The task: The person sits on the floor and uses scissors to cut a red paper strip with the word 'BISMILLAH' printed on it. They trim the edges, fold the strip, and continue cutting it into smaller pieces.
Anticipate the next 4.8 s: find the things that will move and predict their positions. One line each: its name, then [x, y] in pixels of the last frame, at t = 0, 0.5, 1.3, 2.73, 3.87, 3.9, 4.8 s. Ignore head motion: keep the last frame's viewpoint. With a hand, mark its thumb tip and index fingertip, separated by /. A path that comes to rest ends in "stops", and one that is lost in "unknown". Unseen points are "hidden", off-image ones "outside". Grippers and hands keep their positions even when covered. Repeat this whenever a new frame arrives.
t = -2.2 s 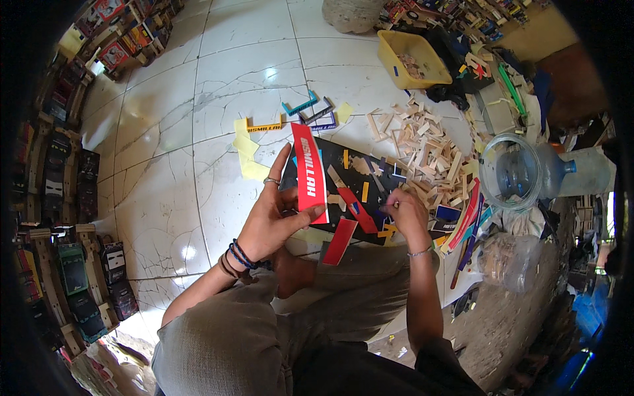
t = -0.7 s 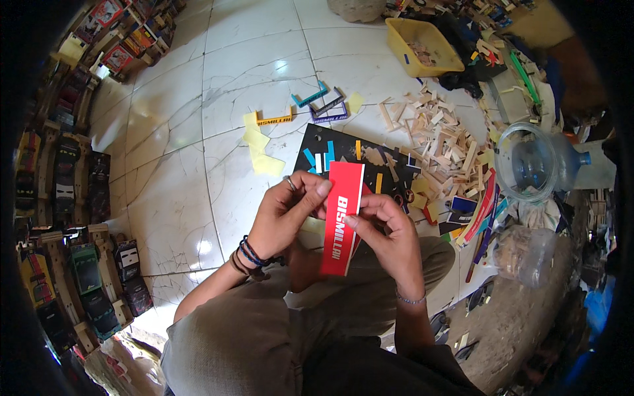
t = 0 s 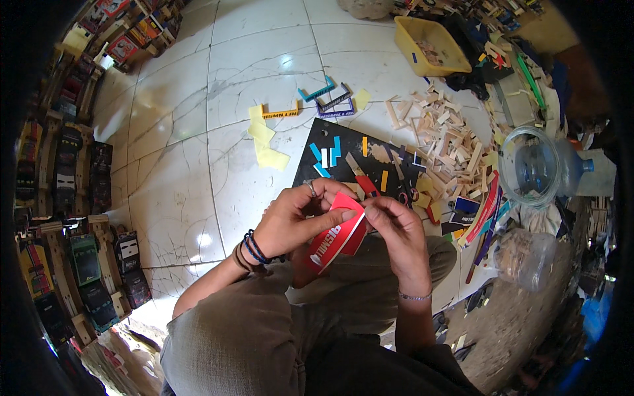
red BISMILLAH sticker strip: [334, 232] [328, 235] [320, 239] [322, 234] [331, 210] [331, 210] [299, 139]
pale yellow backing paper strip: hidden hidden hidden hidden [357, 200] [355, 200] [349, 185]
left hand: [345, 218]/[349, 200] [341, 217]/[345, 200] [340, 217]/[347, 193] [342, 211]/[348, 195] [343, 212]/[347, 196] [342, 211]/[346, 196] [243, 150]/[257, 136]
right hand: [368, 208]/[361, 205] [369, 212]/[363, 205] [366, 212]/[363, 205] [364, 209]/[361, 204] [364, 206]/[367, 199] [362, 206]/[366, 198] [452, 204]/[453, 203]

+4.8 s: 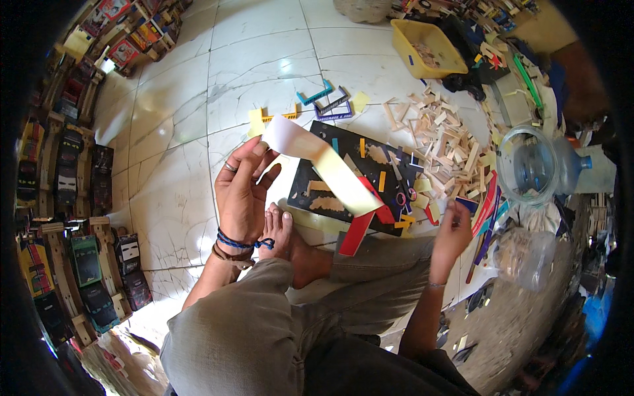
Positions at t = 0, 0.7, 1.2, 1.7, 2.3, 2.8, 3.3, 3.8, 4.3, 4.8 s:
red BISMILLAH sticker strip: [297, 141] [286, 161] [264, 162] [307, 148] [385, 186] [408, 191] [395, 193] [394, 186] [400, 193] [369, 198]
pale yellow backing paper strip: [347, 184] [318, 183] [381, 194] [390, 204] stops
U-shaped bare wooden piece: [319, 186] [319, 186] [319, 186] [319, 186] [319, 186] [340, 186] [334, 178] [338, 176] [321, 180] [293, 177]
left hand: [243, 152]/[256, 138] [237, 169]/[244, 152] [189, 155]/[199, 137] [254, 152]/[262, 137] [301, 158]/[301, 137] [329, 194]/[340, 179] [326, 180]/[330, 157] [329, 200]/[331, 162] [312, 189]/[333, 181] [286, 170]/[291, 149]
right hand: [449, 203]/[451, 202] [313, 201]/[334, 162] [377, 214]/[400, 189] [325, 183]/[351, 169] [396, 172]/[397, 171] [425, 199]/[415, 191] [407, 199]/[400, 192] [402, 202]/[398, 195] [409, 205]/[403, 200] [380, 206]/[375, 204]

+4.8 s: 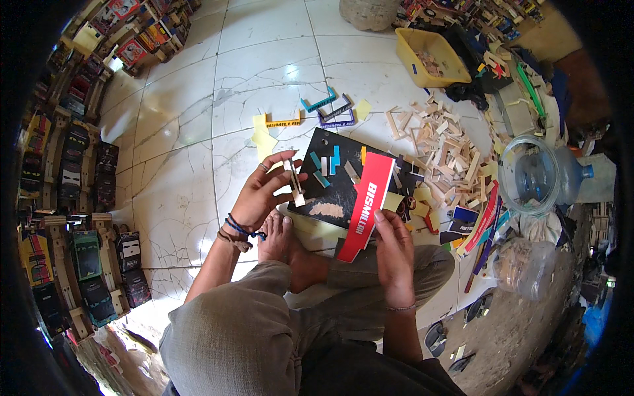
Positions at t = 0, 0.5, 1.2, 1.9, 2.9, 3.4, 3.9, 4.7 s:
red BISMILLAH sticker strip: [369, 205] [290, 164] [73, 136] [90, 175] [79, 157] hidden hidden hidden
U-shaped bare wooden piece: [294, 182] [251, 162] [199, 120] [90, 27] hidden hidden hidden hidden
left hand: [287, 176]/[293, 155] [240, 164]/[213, 128] [87, 195]/[48, 127] [105, 216]/[54, 128] [69, 243]/[32, 146] unknown
right hand: [379, 213]/[374, 211] [306, 179]/[306, 175] [85, 159]/[107, 121] [98, 168]/[121, 133] [108, 143]/[121, 115] unknown

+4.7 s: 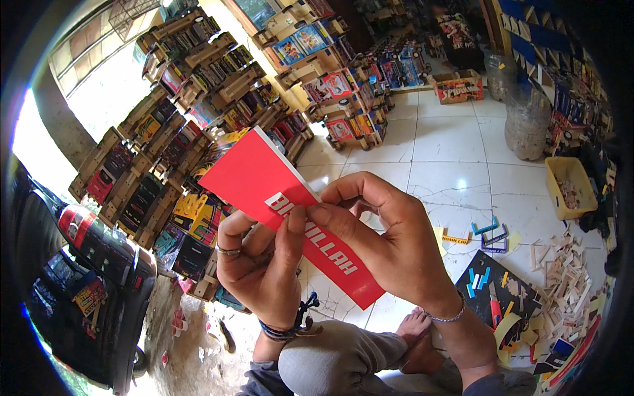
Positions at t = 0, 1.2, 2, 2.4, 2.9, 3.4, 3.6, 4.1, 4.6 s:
red BISMILLAH sticker strip: [295, 217] [295, 219] [281, 205] [252, 207] [244, 207] [244, 206] [247, 205] [248, 203] [252, 197]
U-shaped bare wooden piece: hidden hidden hidden [260, 189] [260, 187] [264, 190] [267, 190] [269, 188] [274, 185]
left hand: [285, 221]/[252, 202] [285, 219]/[254, 205] [279, 212]/[253, 202] [236, 212]/[216, 208] [231, 210]/[206, 209] [225, 207]/[205, 204] [230, 208]/[214, 203] [232, 206]/[220, 201] [230, 206]/[221, 197]
right hand: [318, 218]/[321, 203] [320, 219]/[323, 205] [320, 236]/[332, 195] [332, 254]/[341, 218] [335, 241]/[337, 219] [338, 238]/[340, 204] [338, 242]/[331, 208] [341, 239]/[332, 213] [342, 238]/[331, 212]

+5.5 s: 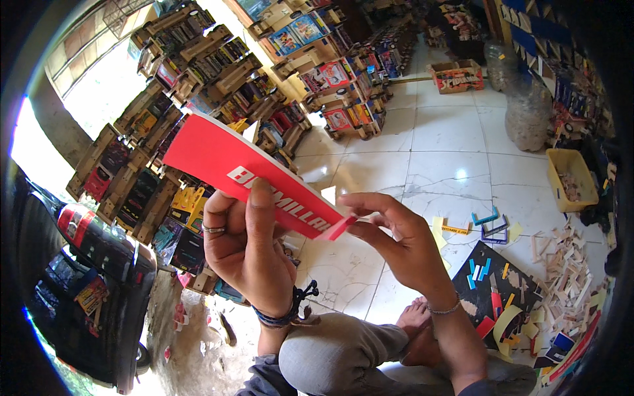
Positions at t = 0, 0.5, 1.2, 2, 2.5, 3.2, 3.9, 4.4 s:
red BISMILLAH sticker strip: [256, 181] [404, 204] [433, 296] [471, 298] stops
pale yellow backing paper strip: [504, 320] [504, 320] [504, 320] [504, 320] [504, 320] [519, 316] [534, 307] [534, 307]
U-shaped bare wooden piece: [279, 170] [381, 241] [441, 285] [475, 299] stops
red utility knife: [495, 300] [495, 300] [495, 300] [517, 294] [568, 288] [525, 319] [502, 301] [503, 301]
left hand: [246, 193]/[235, 179] [406, 216]/[393, 192] [436, 298]/[436, 290] [457, 305]/[469, 303] [471, 291]/[482, 275] [476, 298]/[489, 279] stops
right hand: [352, 227]/[344, 201] [419, 245]/[425, 228] [447, 289]/[451, 279] [510, 299]/[518, 294] [570, 282]/[567, 282] [518, 325]/[526, 320] [500, 310]/[503, 295] [504, 310]/[503, 293]

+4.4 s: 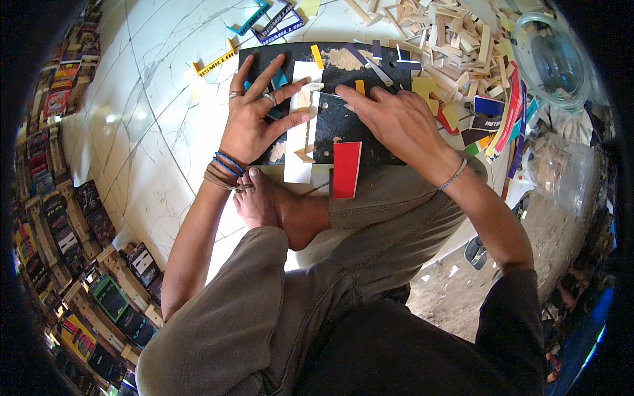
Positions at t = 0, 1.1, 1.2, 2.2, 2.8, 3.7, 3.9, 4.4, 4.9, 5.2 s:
red BISMILLAH sticker strip: [302, 123] [302, 120] [302, 120] [296, 120] [297, 120] [300, 120] [300, 119] [286, 117] [302, 134] [306, 133]
U-shaped bare wooden piece: [306, 121] [306, 115] [306, 116] [300, 119] [300, 119] [303, 117] [304, 118] [292, 122] [305, 126] [314, 114]
red utility knife: [351, 102] [365, 134] [360, 139] [339, 162] [340, 161] [362, 142] [358, 156] [355, 136] [340, 78] [344, 77]
left hand: [303, 119]/[304, 82] [303, 114]/[301, 81] [303, 114]/[301, 80] [301, 149]/[245, 78] [302, 149]/[245, 77] [306, 145]/[250, 78] [302, 116]/[291, 58] [260, 108]/[258, 81] [281, 144]/[268, 126] [315, 112]/[303, 104]
right hand: [364, 111]/[344, 89] [369, 136]/[356, 111] [368, 147]/[355, 120] [357, 178]/[324, 147] [356, 178]/[318, 145] [371, 163]/[361, 118] [350, 175]/[363, 144] [324, 159]/[347, 149] [332, 96]/[352, 98] [332, 95]/[346, 91]

